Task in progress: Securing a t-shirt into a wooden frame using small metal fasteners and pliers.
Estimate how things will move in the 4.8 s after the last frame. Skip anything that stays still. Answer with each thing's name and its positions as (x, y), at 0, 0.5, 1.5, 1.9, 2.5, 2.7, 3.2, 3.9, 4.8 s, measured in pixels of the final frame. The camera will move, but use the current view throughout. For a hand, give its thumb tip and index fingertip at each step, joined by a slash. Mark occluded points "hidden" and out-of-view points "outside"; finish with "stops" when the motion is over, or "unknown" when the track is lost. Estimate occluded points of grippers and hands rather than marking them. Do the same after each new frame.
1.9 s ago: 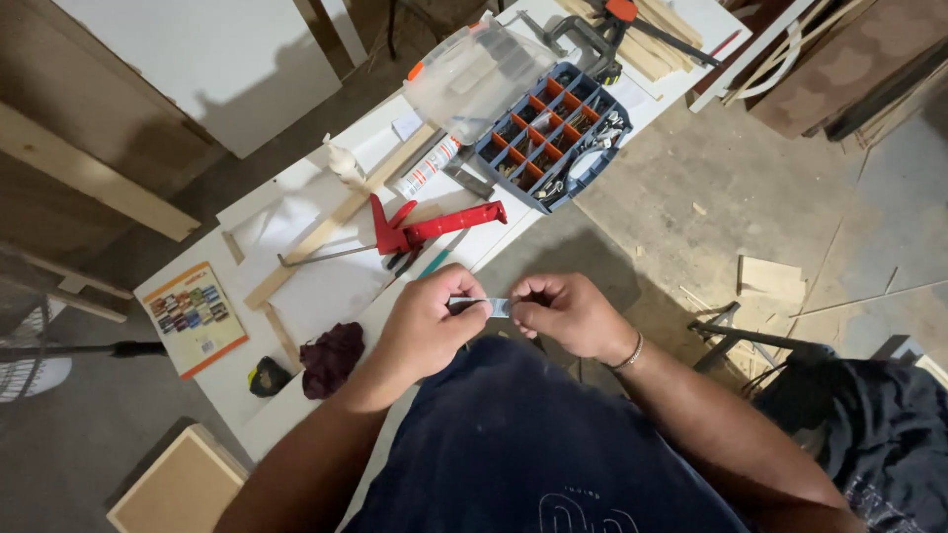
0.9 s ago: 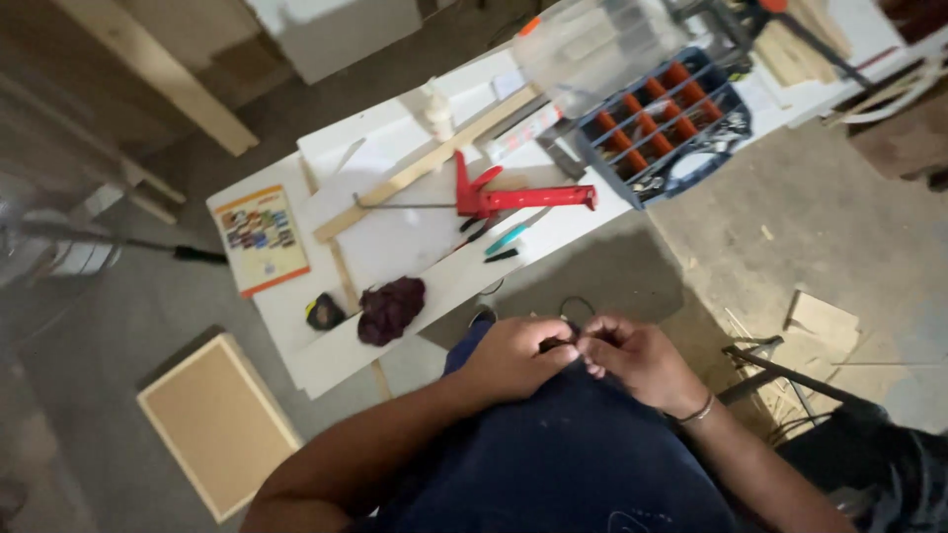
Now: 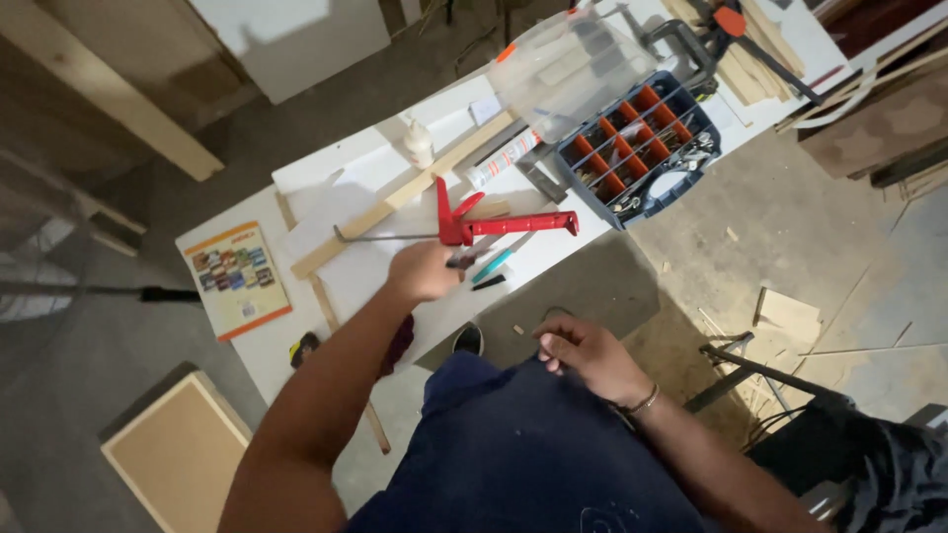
red and black needle-nose pliers: (467, 259) (596, 307) (713, 396) (705, 390) (696, 390) (697, 393) (685, 384) (672, 396) (656, 375)
flat silver strip of brad nails: hidden hidden (760, 367) (774, 372) (766, 371) (758, 370) (743, 365) (732, 362) (695, 343)
left hand: (467, 276)/(450, 276) (623, 349)/(605, 336) (719, 371)/(711, 382) (728, 373)/(724, 382) (722, 372)/(720, 380) (714, 371)/(714, 377) (709, 364)/(711, 371) (696, 368)/(699, 376) (666, 347)/(664, 352)
right hand: (544, 335)/(534, 338) (591, 288)/(573, 294) (724, 410)/(742, 371) (721, 407)/(741, 368) (709, 408)/(732, 364) (707, 406)/(725, 367) (699, 403)/(707, 373) (677, 410)/(670, 393) (659, 381)/(661, 361)

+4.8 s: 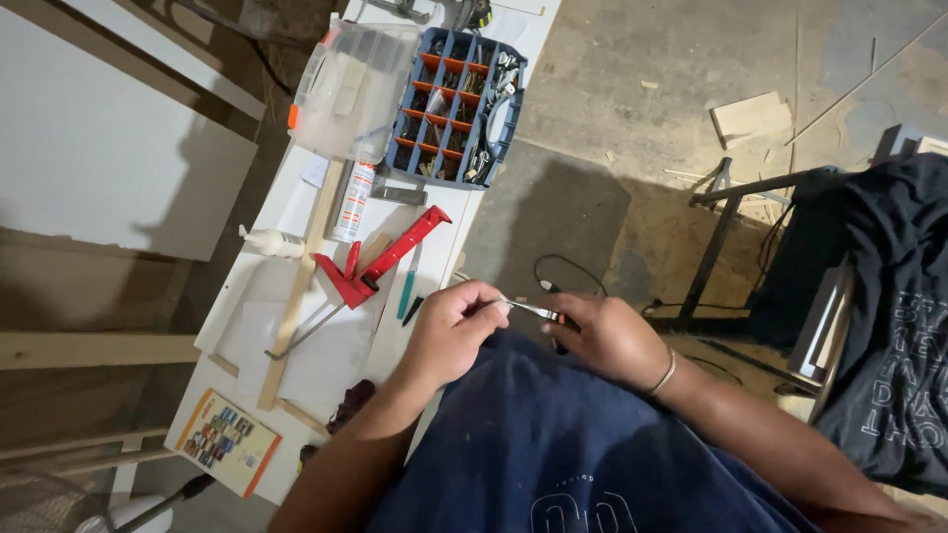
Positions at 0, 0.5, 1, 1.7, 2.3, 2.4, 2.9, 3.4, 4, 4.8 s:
red and black needle-nose pliers: (552, 315) (549, 305) (527, 321) (546, 330) (549, 304) (546, 309) (549, 303) (546, 301) (599, 302) (942, 373)
flat silver strip of brad nails: (495, 305) (401, 338) (342, 359) (342, 359) (342, 359) (342, 359) (342, 359) (342, 359) (342, 359) hidden
small thin metal nail: hidden (508, 297) (481, 308) (503, 313) (507, 295) (517, 292) (538, 303) (534, 302) hidden hidden
left hand: (505, 308)/(506, 313) (380, 321)/(380, 320) (430, 318)/(433, 307) (495, 314)/(499, 312) (502, 299)/(500, 295) (510, 295)/(511, 292) (535, 297)/(538, 297) (538, 304)/(530, 296) (597, 299)/(590, 301) outside/(947, 370)
right hand: (544, 327)/(540, 306) (546, 315)/(538, 295) (519, 332)/(513, 310) (532, 355)/(535, 337) (544, 335)/(526, 336) (540, 334)/(527, 336) (530, 325)/(525, 289) (535, 317)/(530, 284) (582, 318)/(592, 291) (919, 378)/(927, 358)

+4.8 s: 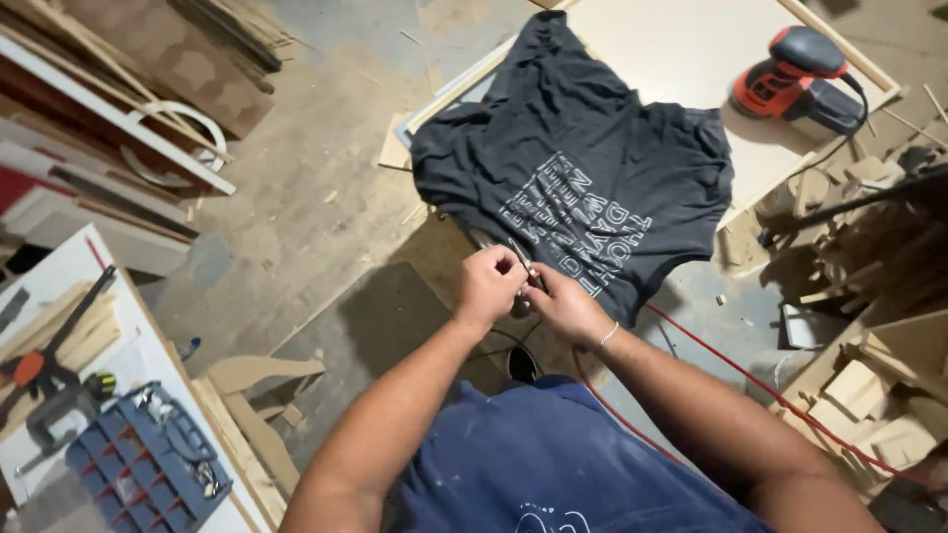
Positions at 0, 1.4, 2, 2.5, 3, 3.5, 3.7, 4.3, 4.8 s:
red and black needle-nose pliers: (529, 269) (529, 147) (524, 162) (492, 156) (482, 165) (490, 150) (492, 151) (488, 157) (478, 170)
left hand: (518, 269)/(521, 272) (520, 138)/(522, 144) (500, 114)/(506, 116) (482, 120)/(488, 120) (480, 119)/(487, 122) (478, 118)/(478, 120) (477, 119)/(476, 121) stops
right hand: (521, 291)/(517, 268) (518, 147)/(522, 161) (506, 170)/(517, 168) (485, 165)/(489, 156) (472, 180)/(470, 183) (482, 161)/(489, 145) (487, 166)/(496, 146) (480, 167)/(484, 152) (469, 179)/(467, 173)

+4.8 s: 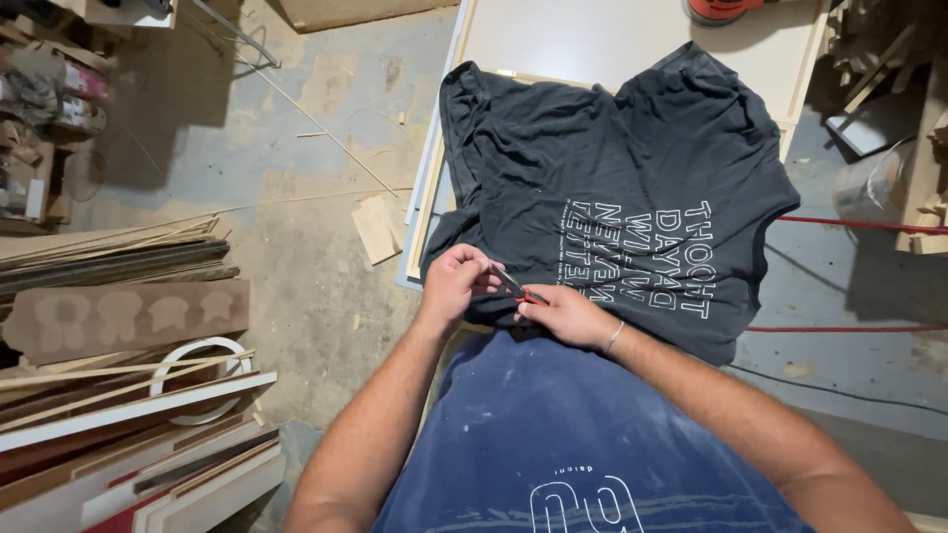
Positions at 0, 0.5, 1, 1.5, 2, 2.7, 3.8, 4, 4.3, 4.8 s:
red and black needle-nose pliers: (520, 292) (523, 289) (524, 290) (523, 289) (524, 289) (522, 289) (648, 246) (650, 243) (645, 243) (630, 242)
small thin metal nail: (492, 265) (493, 265) (493, 267) (492, 271) (493, 272) (494, 269) (624, 251) (623, 249) (621, 248) (607, 243)
left hand: (486, 262)/(486, 263) (485, 263)/(487, 264) (488, 264)/(489, 265) (487, 267)/(488, 267) (488, 269)/(489, 269) (491, 265)/(496, 264) (615, 246)/(600, 243) (612, 250)/(599, 244) (613, 246)/(599, 248) (593, 247)/(596, 250)
right hand: (521, 311)/(510, 299) (520, 306)/(509, 290) (523, 307)/(511, 291) (522, 306)/(512, 286) (526, 306)/(516, 287) (528, 307)/(520, 296) (634, 260)/(634, 253) (635, 255)/(632, 250) (633, 257)/(632, 251) (615, 250)/(618, 241)

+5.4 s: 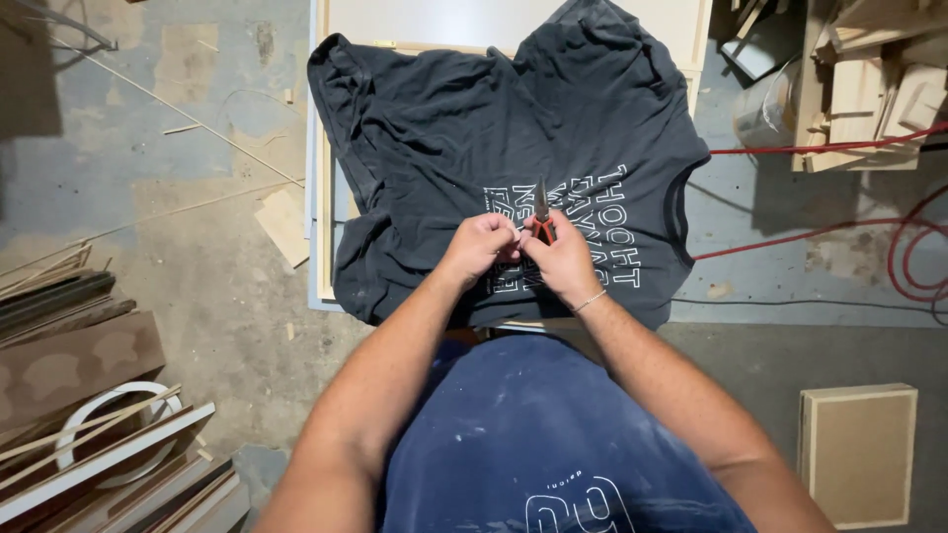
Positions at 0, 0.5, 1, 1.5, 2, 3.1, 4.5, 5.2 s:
red and black needle-nose pliers: (542, 216) (532, 224) (550, 217) (556, 222) (547, 225) (522, 222) (490, 235) (429, 274)
small thin metal nail: (521, 232) (521, 233) (522, 232) (523, 250) (508, 255) (494, 256) (458, 256) (385, 264)
left hand: (514, 237)/(520, 237) (517, 233)/(520, 233) (514, 231)/(521, 229) (523, 252)/(524, 242) (502, 258)/(506, 254) (490, 259)/(490, 254) (447, 254)/(453, 251) (381, 262)/(388, 257)
right hand: (523, 239)/(526, 223) (519, 243)/(522, 224) (530, 234)/(533, 217) (528, 246)/(536, 218) (511, 257)/(518, 227) (489, 257)/(496, 229) (468, 265)/(470, 242) (436, 296)/(424, 266)

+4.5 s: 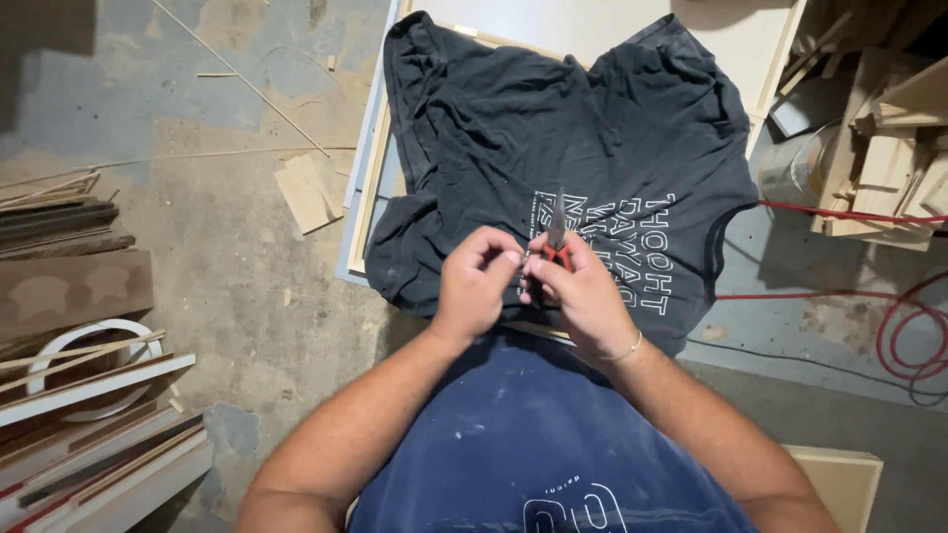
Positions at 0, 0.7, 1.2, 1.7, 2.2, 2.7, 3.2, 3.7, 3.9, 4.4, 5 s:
red and black needle-nose pliers: (555, 241) (482, 268) (469, 265) (466, 265) (465, 262) (468, 258) (463, 258) (451, 259) (447, 265) (444, 263) (384, 235)
small thin metal nail: (524, 256) (441, 251) (427, 251) (424, 249) (422, 248) (427, 245) (428, 240) (424, 234) (427, 234) (423, 232) (377, 204)
left hand: (514, 252)/(521, 251) (437, 248)/(444, 244) (421, 250)/(427, 244) (420, 248)/(424, 244) (416, 247)/(419, 242) (420, 245)/(422, 238) (422, 241)/(422, 234) (420, 234)/(419, 230) (420, 233)/(418, 229) (418, 232)/(417, 227) (375, 204)/(378, 202)
right hand: (529, 267)/(533, 245) (487, 291)/(478, 259) (472, 286)/(463, 254) (470, 284)/(456, 260) (471, 282)/(460, 251) (476, 271)/(462, 237) (471, 279)/(459, 243) (454, 282)/(448, 245) (442, 288)/(435, 248) (439, 286)/(436, 258) (381, 246)/(386, 232)

